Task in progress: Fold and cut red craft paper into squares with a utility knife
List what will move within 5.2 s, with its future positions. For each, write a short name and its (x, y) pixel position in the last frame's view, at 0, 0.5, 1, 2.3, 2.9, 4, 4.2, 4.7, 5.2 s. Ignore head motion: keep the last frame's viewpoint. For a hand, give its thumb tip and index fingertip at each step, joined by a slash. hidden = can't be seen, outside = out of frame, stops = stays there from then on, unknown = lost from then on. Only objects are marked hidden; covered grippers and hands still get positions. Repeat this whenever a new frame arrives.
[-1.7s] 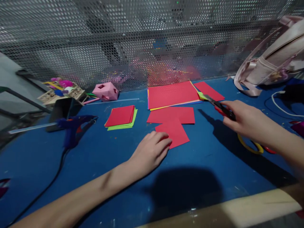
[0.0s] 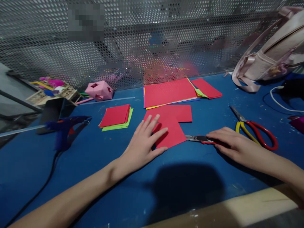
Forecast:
red and black utility knife: (206, 139) (206, 140) (206, 140) (205, 136) (205, 137) (204, 144) (202, 144) (200, 145) (200, 147)
left hand: (165, 145)/(167, 131) (170, 159)/(174, 149) (172, 160)/(176, 145) (172, 160)/(175, 147) (172, 161)/(175, 146) (173, 160)/(176, 147) (173, 160)/(176, 146) (162, 144)/(174, 142) (163, 145)/(173, 143)
right hand: (217, 144)/(204, 140) (218, 145)/(204, 140) (216, 145)/(203, 141) (215, 138)/(202, 135) (217, 140)/(202, 137) (214, 149)/(200, 142) (213, 150)/(197, 142) (212, 151)/(197, 145) (212, 153)/(197, 147)

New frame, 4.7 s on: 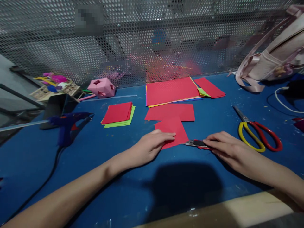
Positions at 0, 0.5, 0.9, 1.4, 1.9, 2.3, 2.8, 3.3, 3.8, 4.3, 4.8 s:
red and black utility knife: (203, 144) (203, 146) (202, 147) (200, 150) (197, 150) (195, 151) (191, 152) (187, 153) (182, 154) (187, 148) (214, 122)
left hand: (164, 142)/(176, 140) (165, 143)/(176, 142) (165, 144)/(174, 143) (166, 144)/(174, 143) (163, 142)/(171, 144) (163, 143)/(171, 145) (164, 142)/(171, 144) (164, 143)/(172, 144) (164, 142)/(171, 144) (163, 142)/(171, 144) (169, 146)/(165, 123)
right hand: (215, 150)/(200, 144) (215, 153)/(199, 146) (214, 154)/(200, 148) (212, 158)/(196, 149) (210, 159)/(195, 152) (207, 159)/(193, 152) (204, 159)/(188, 153) (199, 161)/(184, 155) (195, 161)/(180, 157) (203, 153)/(189, 146) (207, 128)/(203, 120)

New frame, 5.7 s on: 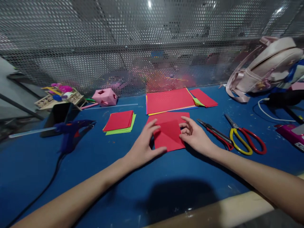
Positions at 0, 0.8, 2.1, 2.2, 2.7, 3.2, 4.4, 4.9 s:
small red paper square: (169, 135) (143, 114) (117, 118) stops
red paper strip: (170, 116) (170, 116) (160, 141) (160, 146) (174, 161) (177, 139) (176, 144) (174, 147)
left hand: (165, 145)/(162, 129) (136, 117)/(138, 117) (160, 147)/(164, 144) (162, 152)/(166, 149) (165, 164)/(177, 157) (162, 153)/(175, 151) (180, 151)/(182, 143) (159, 149)/(164, 143)
right hand: (179, 135)/(179, 118) (184, 129)/(181, 125) (178, 151)/(181, 155) (174, 165)/(180, 169) (181, 130)/(182, 128) (184, 127)/(185, 120) (188, 131)/(185, 133) (187, 153)/(186, 156)

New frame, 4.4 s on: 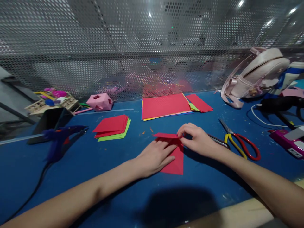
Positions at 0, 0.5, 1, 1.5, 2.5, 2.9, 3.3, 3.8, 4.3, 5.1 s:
left hand: (174, 158)/(177, 149) (153, 157)/(158, 150) (153, 163)/(158, 162) (153, 170)/(154, 171) (153, 170)/(153, 174) (153, 170)/(153, 172) (152, 171)/(152, 173) (153, 170)/(152, 174) (151, 170)/(151, 178) (153, 165)/(157, 168)
right hand: (182, 138)/(179, 139) (181, 161)/(180, 164) (183, 164)/(182, 169) (185, 167)/(183, 172) (184, 169)/(185, 175) (185, 169)/(185, 175) (184, 168)/(184, 174) (185, 169)/(183, 174) stops

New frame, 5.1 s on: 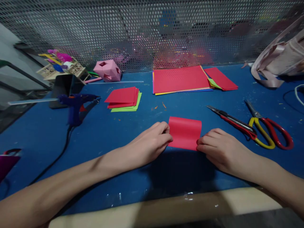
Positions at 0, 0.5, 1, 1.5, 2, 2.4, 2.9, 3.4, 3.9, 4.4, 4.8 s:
left hand: (168, 140)/(171, 143) (167, 140)/(176, 138) (167, 138)/(175, 138) (173, 148)/(174, 150) (204, 198)/(195, 156) (211, 210)/(206, 165) (209, 214)/(199, 163) (212, 216)/(195, 166) (211, 215)/(198, 162) (209, 213)/(197, 160) (211, 214)/(197, 161)
right hand: (204, 149)/(198, 153) (204, 149)/(198, 153) (204, 150)/(198, 154) (203, 151)/(198, 154) (203, 151)/(197, 152) (188, 167)/(173, 152) (176, 159)/(169, 136) (170, 148)/(167, 127) (186, 154)/(178, 132) (179, 148)/(170, 125) (203, 151)/(194, 126)

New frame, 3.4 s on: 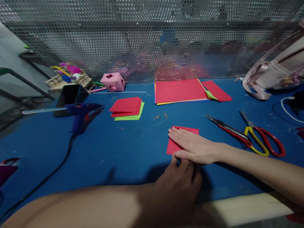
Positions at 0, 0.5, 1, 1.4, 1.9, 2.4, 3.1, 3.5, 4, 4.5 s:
red paper strip: (183, 142) (183, 141) (183, 142) (184, 141) (183, 142) (183, 141) (183, 141) (184, 141) (184, 141) (179, 122)
left hand: (215, 227)/(196, 174) (213, 226)/(198, 170) (212, 223)/(197, 168) (214, 225)/(198, 169) (213, 221)/(198, 168) (212, 222)/(197, 172) (211, 222)/(198, 168) (211, 221)/(198, 167) (209, 219)/(198, 168) (203, 185)/(197, 159)
right hand: (172, 156)/(168, 135) (187, 162)/(178, 140) (180, 156)/(171, 134) (203, 159)/(193, 134) (177, 148)/(170, 128) (187, 160)/(176, 138) (178, 152)/(169, 130) (196, 151)/(187, 129) (175, 140)/(170, 125) (188, 119)/(185, 118)

